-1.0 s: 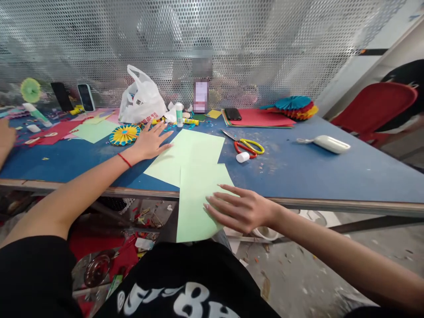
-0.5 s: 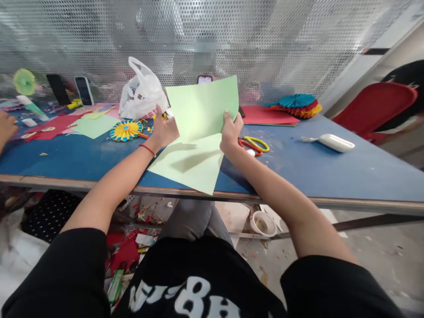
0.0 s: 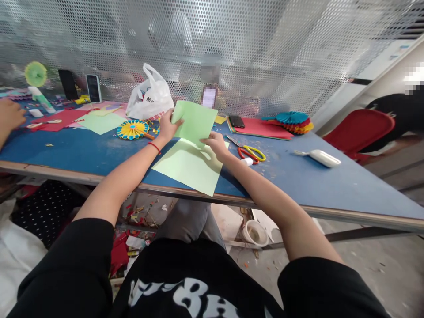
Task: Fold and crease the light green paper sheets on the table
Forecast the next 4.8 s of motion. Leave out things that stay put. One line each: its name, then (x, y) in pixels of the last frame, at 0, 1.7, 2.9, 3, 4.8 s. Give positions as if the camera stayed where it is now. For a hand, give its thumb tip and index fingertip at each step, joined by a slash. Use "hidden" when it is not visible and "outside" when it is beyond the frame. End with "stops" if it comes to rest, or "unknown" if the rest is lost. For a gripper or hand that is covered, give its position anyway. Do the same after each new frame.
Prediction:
light green paper sheet: (194, 122) (201, 143) (182, 139) (185, 140) (191, 137)
left hand: (187, 118)/(180, 112) (204, 132)/(196, 134) (185, 103)/(186, 111) (197, 116)/(195, 122) (183, 110)/(180, 107)
right hand: (201, 135)/(202, 133) (204, 136)/(205, 139) (206, 133)/(205, 111) (203, 140)/(199, 115) (203, 131)/(215, 143)

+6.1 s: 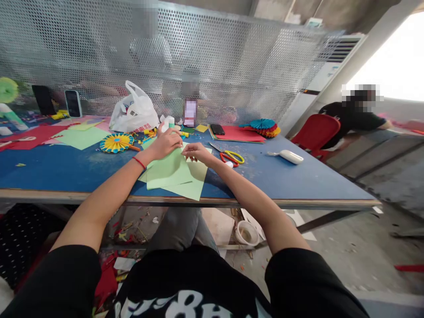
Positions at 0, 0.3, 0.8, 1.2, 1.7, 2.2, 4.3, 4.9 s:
light green paper sheet: (166, 166) (161, 156) (162, 127) (179, 135) (192, 142) (180, 150) (177, 157) (177, 156)
left hand: (181, 144)/(180, 148) (170, 131)/(168, 135) (145, 109)/(139, 120) (161, 128)/(159, 128) (192, 152)/(195, 144) (184, 149)/(179, 145) (154, 145)/(150, 139) (177, 153)/(176, 146)
right hand: (182, 155)/(184, 156) (182, 162)/(183, 162) (181, 159)/(178, 144) (187, 138)/(191, 142) (196, 142)/(197, 143) (187, 141)/(190, 147) (200, 153)/(203, 149) (201, 155)/(204, 151)

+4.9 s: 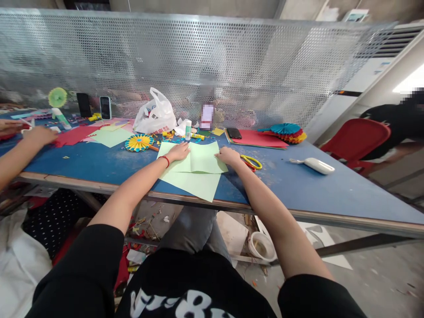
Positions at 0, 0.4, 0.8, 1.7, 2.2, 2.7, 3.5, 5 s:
left hand: (192, 154)/(192, 148) (191, 152)/(191, 146) (192, 152)/(191, 146) (189, 152)/(189, 146) (187, 155)/(185, 148) (188, 156)/(186, 148) (189, 156)/(187, 149) (196, 169)/(193, 150)
right hand: (216, 157)/(220, 153) (216, 158)/(220, 154) (214, 162)/(217, 158) (218, 147)/(220, 150) (213, 153)/(217, 148) (212, 157)/(215, 152) (213, 161)/(217, 155) unknown

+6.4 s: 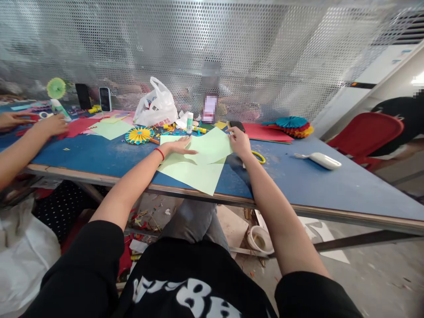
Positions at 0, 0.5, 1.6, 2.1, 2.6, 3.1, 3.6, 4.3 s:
light green paper sheet: (207, 146) (213, 133) (207, 134) (205, 136) (208, 137) (204, 138) stops
left hand: (198, 153)/(193, 136) (202, 131)/(202, 130) (200, 128)/(204, 132) (208, 145)/(207, 137) (208, 134)/(211, 136) (204, 132)/(207, 131) (207, 137)/(209, 134) (208, 140)/(210, 137)
right hand: (229, 135)/(227, 131) (232, 122)/(228, 121) (206, 142)/(212, 141) (205, 140)/(214, 143) (202, 140)/(204, 139) (201, 142)/(205, 146) (201, 142)/(205, 146) (201, 147)/(202, 145)

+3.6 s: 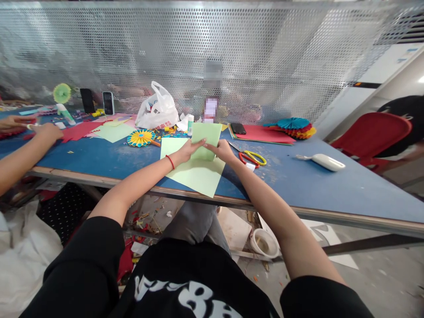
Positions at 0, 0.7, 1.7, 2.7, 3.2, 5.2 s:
light green paper sheet: (205, 140) (205, 140) (200, 137) (195, 134) (205, 138) (197, 140)
right hand: (202, 144)/(205, 149) (201, 150)/(202, 147) (201, 146)/(205, 150) (202, 145)/(208, 154) (210, 134)/(218, 120) (202, 153)/(200, 152)

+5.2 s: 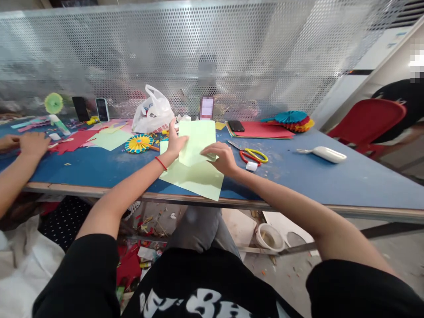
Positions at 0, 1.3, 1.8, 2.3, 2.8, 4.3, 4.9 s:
light green paper sheet: (197, 141) (204, 160) (206, 163) (203, 159) (204, 160) (204, 158) (204, 153)
left hand: (191, 135)/(183, 114) (203, 175)/(214, 170) (208, 190)/(219, 179) unknown

